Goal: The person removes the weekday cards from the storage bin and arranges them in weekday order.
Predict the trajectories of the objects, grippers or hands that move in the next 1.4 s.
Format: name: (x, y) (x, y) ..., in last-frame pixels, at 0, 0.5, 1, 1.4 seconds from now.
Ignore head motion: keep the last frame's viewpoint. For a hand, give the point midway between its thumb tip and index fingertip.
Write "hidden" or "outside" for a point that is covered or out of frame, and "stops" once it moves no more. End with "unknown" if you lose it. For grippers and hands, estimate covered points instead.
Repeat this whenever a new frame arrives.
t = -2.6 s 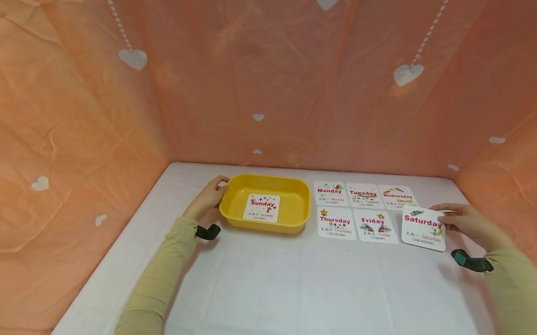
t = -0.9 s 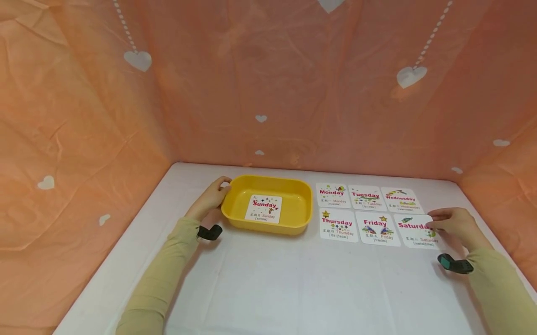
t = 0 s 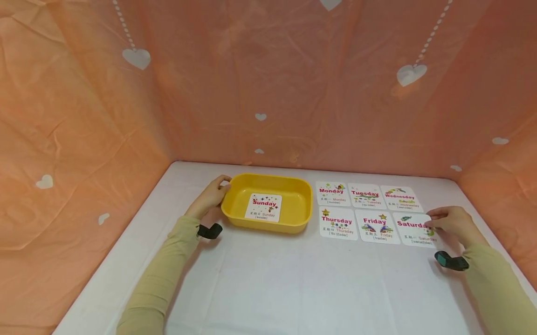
right hand: (423, 222) (422, 221) (410, 198) unknown

